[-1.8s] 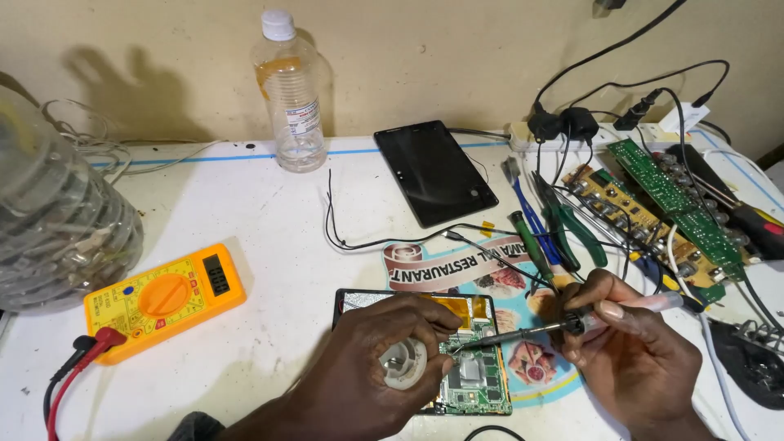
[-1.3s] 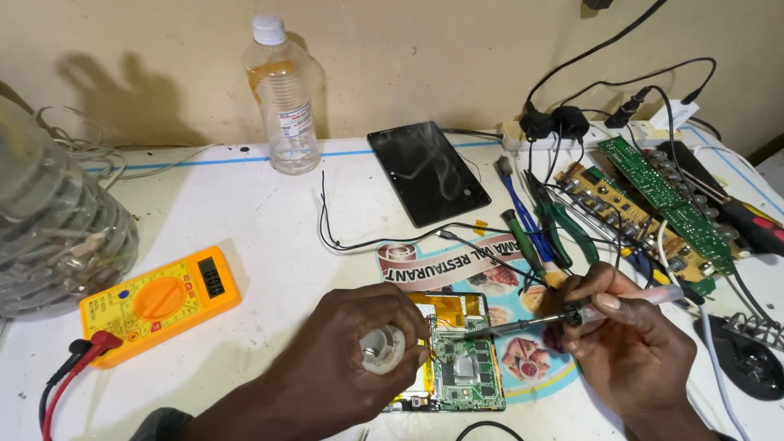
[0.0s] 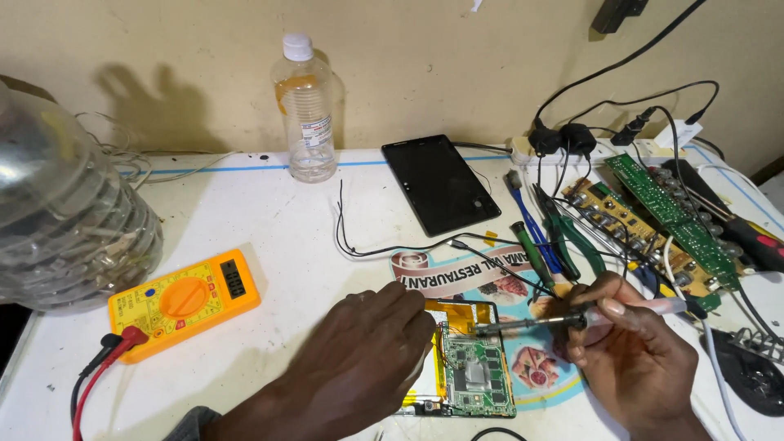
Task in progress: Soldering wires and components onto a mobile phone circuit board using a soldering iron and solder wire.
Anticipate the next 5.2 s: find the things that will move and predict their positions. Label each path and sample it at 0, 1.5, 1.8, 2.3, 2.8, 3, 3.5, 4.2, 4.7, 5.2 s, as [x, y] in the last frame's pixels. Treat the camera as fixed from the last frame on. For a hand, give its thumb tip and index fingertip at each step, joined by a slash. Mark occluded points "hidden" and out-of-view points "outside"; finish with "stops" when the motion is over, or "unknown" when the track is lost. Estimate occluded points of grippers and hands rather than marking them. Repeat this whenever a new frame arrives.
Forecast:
soldering iron with translucent handle: [586, 317] [526, 313] [546, 297] [591, 318] [578, 334] [580, 335] [579, 334] [611, 311] [603, 285] [570, 289]
spool of solder wire: hidden [421, 373] [409, 362] [410, 367] [409, 368] [412, 369] [411, 369] [409, 365] [416, 369] [415, 386]
left hand: [417, 339]/[409, 342] [460, 368]/[455, 371] [455, 358]/[449, 368] [454, 366]/[447, 373] [448, 365]/[448, 374] [449, 366]/[450, 375] [450, 365]/[447, 373] [452, 362]/[448, 371] [471, 372]/[451, 368] [429, 318]/[443, 301]
right hand: [610, 310]/[591, 316] [473, 358]/[482, 336] [518, 340]/[501, 300] [623, 318]/[603, 320] [612, 326]/[594, 329] [612, 330]/[595, 328] [609, 325]/[594, 327] [647, 316]/[629, 308] [606, 297]/[605, 286] [561, 309]/[544, 284]

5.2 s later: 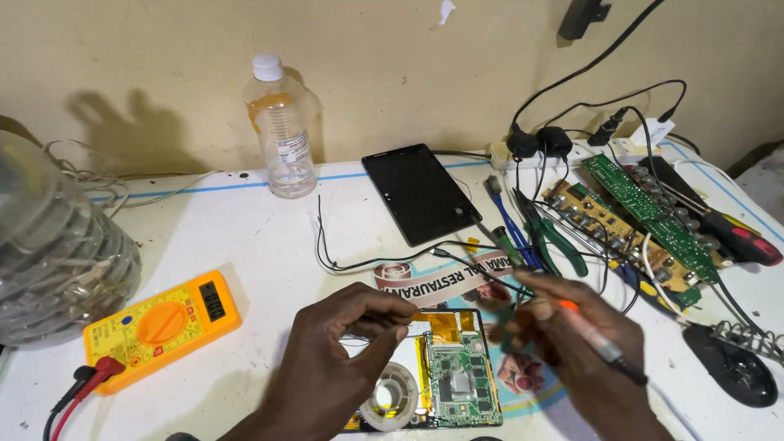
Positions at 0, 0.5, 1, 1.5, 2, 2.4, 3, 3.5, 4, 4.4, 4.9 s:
soldering iron with translucent handle: [545, 292] [464, 308] [459, 307] [452, 327] [554, 264] [458, 311] [553, 261] [514, 273] [488, 307] [522, 287] [523, 301]
spool of solder wire: [388, 396] [388, 396] [388, 396] [385, 391] [528, 288] [525, 289] [528, 290] [429, 331] [407, 321] [414, 332] [411, 322]
left hand: [405, 329]/[418, 311] [423, 343]/[429, 311] [421, 351]/[431, 324] [406, 324]/[397, 302] [405, 340]/[422, 307] [424, 351]/[426, 310] [412, 335]/[416, 298] [449, 372]/[447, 300] [423, 360]/[430, 296] [439, 371]/[431, 317] [439, 361]/[427, 283]
right hand: [537, 312]/[521, 288] [428, 355]/[432, 311] [437, 345]/[428, 314] [386, 429]/[426, 340] [495, 324]/[528, 272] [428, 356]/[432, 329] [521, 310]/[518, 263] [490, 344]/[492, 288] [464, 359]/[470, 326] [482, 339]/[502, 317] [488, 354]/[513, 328]

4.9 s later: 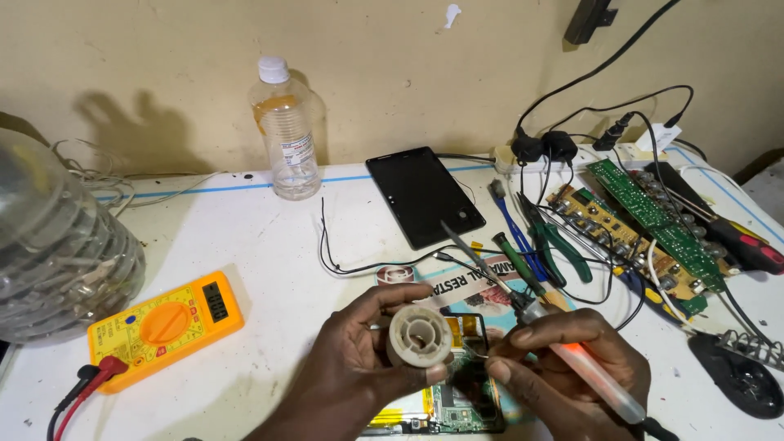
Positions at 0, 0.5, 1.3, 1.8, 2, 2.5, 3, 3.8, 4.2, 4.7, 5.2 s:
soldering iron with translucent handle: [532, 314] [483, 334] [571, 327] [556, 359] [550, 355] [545, 357] [546, 357] [550, 366] [554, 366] [551, 370] [551, 374]
spool of solder wire: [419, 336] [401, 343] [397, 344] stops
left hand: [447, 375]/[434, 294] [446, 372]/[406, 330] [421, 374]/[396, 325] [414, 374]/[393, 328] [413, 373]/[391, 327] [414, 375]/[392, 327] [415, 375]/[391, 329] [414, 372]/[392, 326] [413, 376]/[390, 330] [415, 378]/[393, 330] [407, 377]/[390, 331]
right hand: [495, 367]/[521, 342] [449, 381]/[465, 363] [608, 331]/[576, 312] [588, 355]/[565, 349] [580, 356]/[559, 350] [575, 351]/[553, 347] [575, 353]/[554, 348] [576, 362]/[556, 353] [584, 361]/[566, 356] [574, 361]/[561, 356] [581, 371]/[558, 357]

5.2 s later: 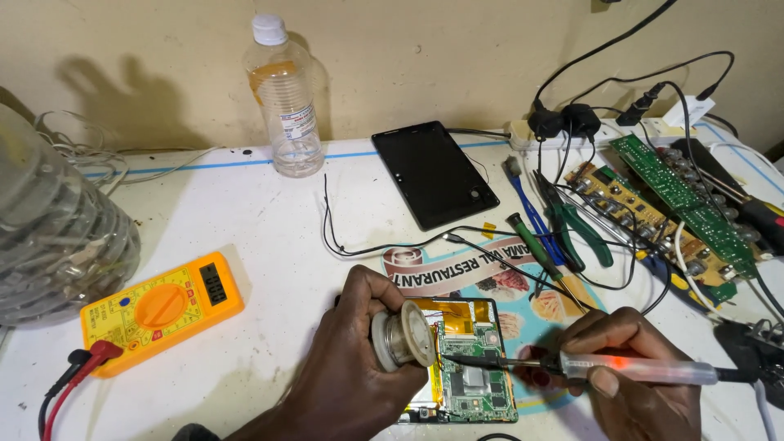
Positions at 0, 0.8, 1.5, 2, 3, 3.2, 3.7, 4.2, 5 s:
soldering iron with translucent handle: [570, 365] [572, 367] [570, 368] [604, 340] [629, 329] [636, 336] [590, 354] [591, 357] [571, 375]
spool of solder wire: [404, 337] [406, 339] [407, 338] [306, 245] [323, 254] stops
left hand: [416, 366]/[398, 317] [423, 365]/[403, 316] [424, 363]/[404, 315] [342, 263]/[325, 224] [436, 338]/[437, 343] [436, 360]/[432, 364] [435, 360]/[430, 360] [439, 362]/[435, 368] [432, 368]/[427, 368]
right hand: [604, 362]/[577, 346] [606, 363]/[580, 351] [603, 376]/[575, 350] [648, 345]/[618, 337] [652, 333]/[646, 316] [671, 341]/[649, 327] [622, 345]/[601, 342] [624, 348]/[604, 346] [600, 371]/[579, 355]

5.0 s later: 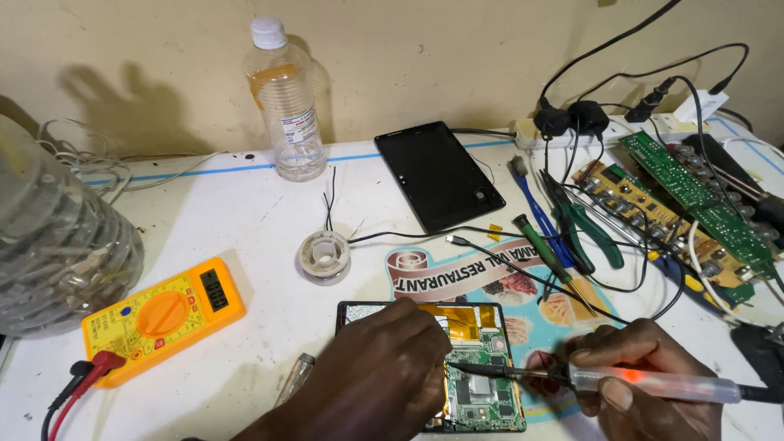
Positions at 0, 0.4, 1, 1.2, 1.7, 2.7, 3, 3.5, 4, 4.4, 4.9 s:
soldering iron with translucent handle: [579, 379] [577, 381] [578, 388] [584, 383] [596, 377] [612, 352] [612, 357] [607, 351] [577, 314] [503, 325] [501, 307]
left hand: [436, 372]/[431, 372] [446, 376]/[433, 365] [445, 381]/[433, 366] [445, 378]/[433, 366] [442, 365]/[426, 380] [443, 332]/[445, 334] [443, 333]/[447, 342] [417, 285]/[420, 295] [454, 346]/[453, 351] [450, 349]/[457, 348] [454, 348]/[452, 356]
right hand: [609, 375]/[587, 358] [612, 381]/[587, 363] [604, 391]/[585, 362] [615, 383]/[594, 362] [632, 383]/[609, 360] [644, 350]/[626, 338] [647, 356]/[630, 348] [643, 350]/[624, 340] [537, 362]/[540, 319] [455, 356]/[463, 340] [471, 358]/[474, 324]

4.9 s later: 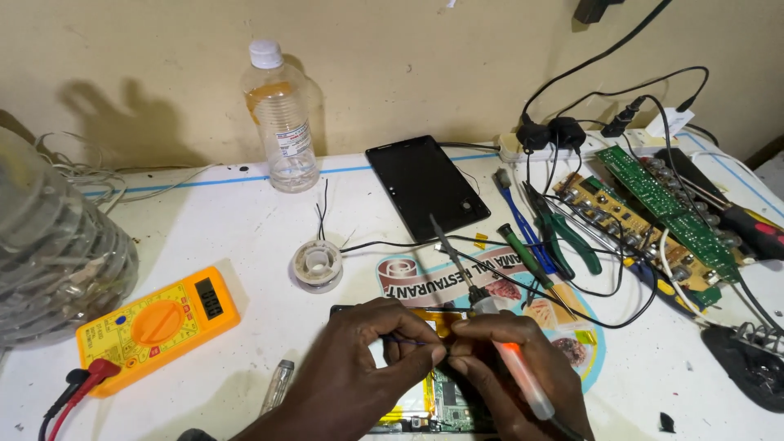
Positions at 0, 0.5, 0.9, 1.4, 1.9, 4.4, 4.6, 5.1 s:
soldering iron with translucent handle: [486, 309] [563, 312] [561, 363] [555, 372] [556, 377] outside stops
left hand: [443, 347]/[441, 356] [435, 360]/[428, 350] [432, 360]/[428, 354] [434, 359]/[427, 352] [432, 358]/[427, 352] [422, 373]/[414, 301] [404, 440]/[411, 295] [432, 389]/[374, 316]
right hand: [459, 358]/[461, 326] [608, 329]/[558, 292] [589, 371]/[565, 348] [587, 373]/[555, 355] [582, 381]/[552, 358] [729, 423]/[724, 410] [578, 439]/[578, 415] [480, 314]/[481, 273]

